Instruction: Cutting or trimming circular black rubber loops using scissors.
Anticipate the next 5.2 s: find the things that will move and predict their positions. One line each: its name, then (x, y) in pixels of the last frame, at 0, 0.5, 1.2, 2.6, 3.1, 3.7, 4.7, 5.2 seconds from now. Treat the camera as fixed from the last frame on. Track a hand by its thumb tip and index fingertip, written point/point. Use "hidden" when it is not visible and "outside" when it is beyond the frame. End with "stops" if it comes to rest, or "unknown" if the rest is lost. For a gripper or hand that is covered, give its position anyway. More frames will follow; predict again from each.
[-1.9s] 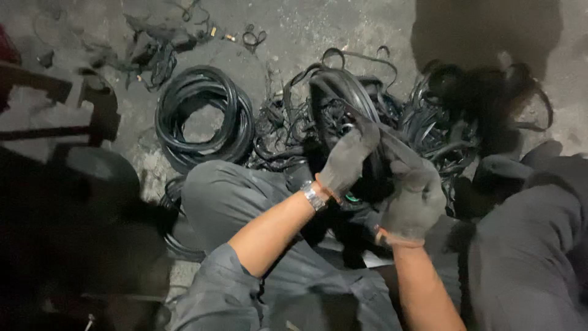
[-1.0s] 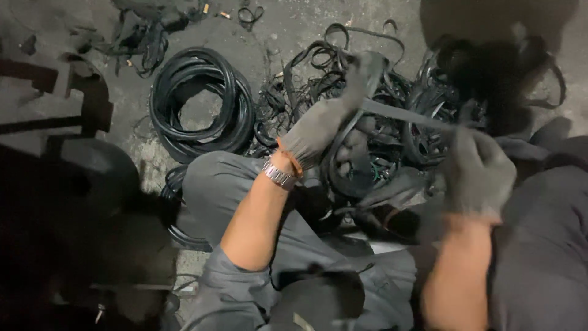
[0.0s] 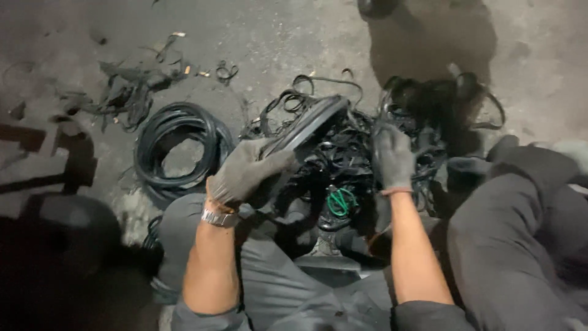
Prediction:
black rubber ring: (299, 138) (324, 162) (324, 157) (331, 200) (303, 161) (267, 150) (350, 134) (360, 159)
left hand: (287, 155)/(288, 162) (297, 181)/(296, 183) (308, 157)/(290, 124) (338, 169)/(330, 162) (250, 119)/(248, 109) (185, 111)/(192, 105) (290, 134)/(302, 140) (328, 154)/(325, 162)
right hand: (381, 139)/(382, 129) (378, 126)/(368, 114) (386, 123)/(374, 127) (362, 168)/(356, 174) (449, 186)/(442, 195) (410, 134)/(423, 148) (335, 143)/(321, 131) (341, 145)/(332, 146)

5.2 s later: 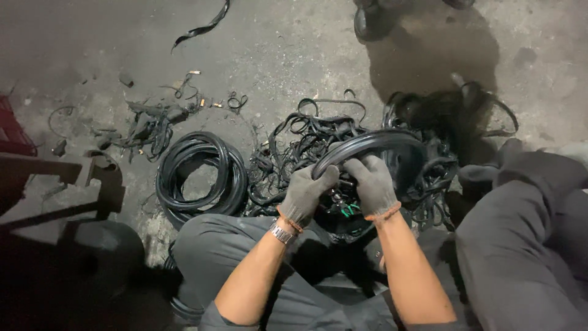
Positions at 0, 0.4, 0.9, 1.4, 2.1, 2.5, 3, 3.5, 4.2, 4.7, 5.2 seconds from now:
black rubber ring: (367, 175) (355, 177) (362, 184) (354, 180) (338, 148) (332, 154) (312, 149) (306, 137) (336, 153) (324, 171) (353, 169)
left hand: (335, 170)/(335, 179) (342, 172)/(320, 146) (341, 176)/(328, 156) (310, 160)/(305, 149) (288, 142)/(285, 136) (295, 136)/(287, 137) (281, 132)/(275, 125) (245, 127)/(249, 121) (376, 186)/(372, 179) (311, 152)/(304, 155) (264, 142)/(265, 147)
right hand: (348, 162)/(340, 164) (346, 164)/(349, 170) (347, 171)/(347, 180) (323, 166)/(322, 166) (307, 186)/(309, 181) (310, 181)/(314, 180) (317, 203)/(316, 190) (369, 154)/(358, 151) (396, 152)/(390, 154) (350, 170)/(362, 174) (415, 155)/(413, 152)

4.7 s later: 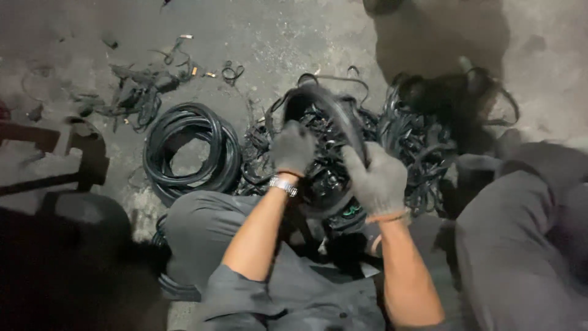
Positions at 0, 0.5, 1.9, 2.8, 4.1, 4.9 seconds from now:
black rubber ring: (323, 149) (353, 148) (340, 151) (407, 140) (339, 150) (371, 178)
left hand: (309, 130)/(302, 132) (260, 117)/(261, 123) (349, 128)/(345, 125) (316, 144)/(313, 140) (365, 137)/(355, 142) (353, 170)/(347, 172)
right hand: (351, 148)/(363, 153) (418, 135)/(416, 132) (379, 146)/(371, 149) (530, 157)/(493, 136) (391, 126)/(382, 146) (427, 160)/(418, 182)

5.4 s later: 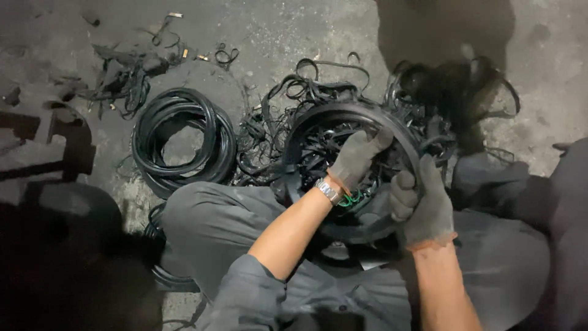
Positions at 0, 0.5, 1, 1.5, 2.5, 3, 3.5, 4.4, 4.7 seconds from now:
black rubber ring: (354, 170) (341, 182) (351, 170) (357, 173) (331, 153) (337, 165) (372, 148) (419, 94) (399, 131)
left hand: (388, 134)/(394, 138) (386, 146)/(360, 152) (341, 155)/(331, 149) (351, 143)/(344, 146) (355, 106)/(343, 108) (330, 136)/(330, 134) (338, 169)/(335, 162) (334, 122)/(324, 122) (347, 137)/(340, 129)
right hand: (432, 157)/(410, 179) (436, 155)/(414, 179) (426, 160)/(411, 177) (420, 155)/(413, 177) (405, 141)/(385, 168) (390, 147)/(377, 159) (461, 148)/(434, 167) (458, 138)/(496, 138) (395, 138)/(379, 138)

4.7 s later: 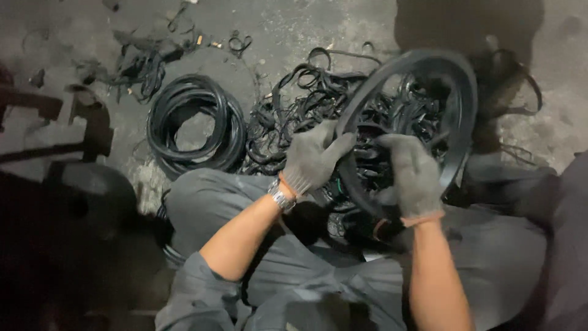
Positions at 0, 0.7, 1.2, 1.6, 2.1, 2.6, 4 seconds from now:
black rubber ring: (406, 133) (409, 180) (392, 194) (365, 170) (318, 130) (234, 85) (337, 134)
left hand: (351, 137)/(346, 128) (365, 163)/(358, 155) (357, 159)/(352, 150) (335, 136)/(323, 130) (263, 87)/(254, 88) (153, 48)/(153, 55) (320, 120)/(320, 105)
right hand: (400, 141)/(385, 139) (391, 137)/(384, 143) (383, 154)/(397, 160) (403, 145)/(408, 156) (434, 152)/(439, 161) (420, 156)/(423, 163) (353, 140)/(358, 135)

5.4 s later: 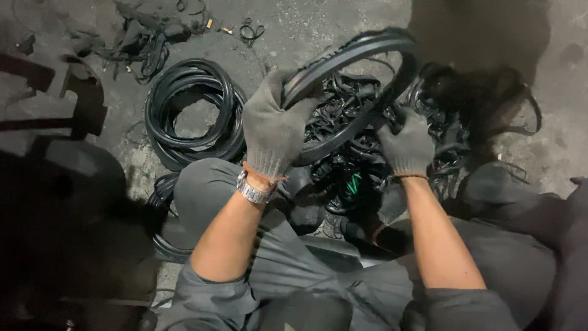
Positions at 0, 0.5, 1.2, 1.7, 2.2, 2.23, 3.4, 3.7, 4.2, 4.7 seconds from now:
black rubber ring: (345, 97) (366, 112) (344, 141) (292, 101) (281, 113) (283, 115) (331, 142) (348, 153) (361, 153) (345, 150)
green-handled scissors: (352, 180) (352, 180) (352, 180) (352, 180) (352, 180) (352, 180) (456, 159) (446, 148) (404, 159) (417, 171)
left hand: (315, 94)/(304, 75) (344, 115)/(334, 99) (353, 126)/(346, 101) (277, 100)/(263, 78) (298, 107)/(274, 97) (299, 108)/(276, 98) (320, 140)/(329, 104) (345, 147)/(339, 118) (344, 136)/(365, 155) (332, 135)/(369, 123)
right hand: (378, 123)/(403, 109) (394, 120)/(404, 127) (366, 125)/(368, 124) (458, 114)/(469, 113) (391, 173)/(399, 183) (387, 178)/(395, 186) (431, 196)/(449, 190) (429, 172)/(435, 169) (401, 182)/(411, 167) (408, 201)/(414, 187)

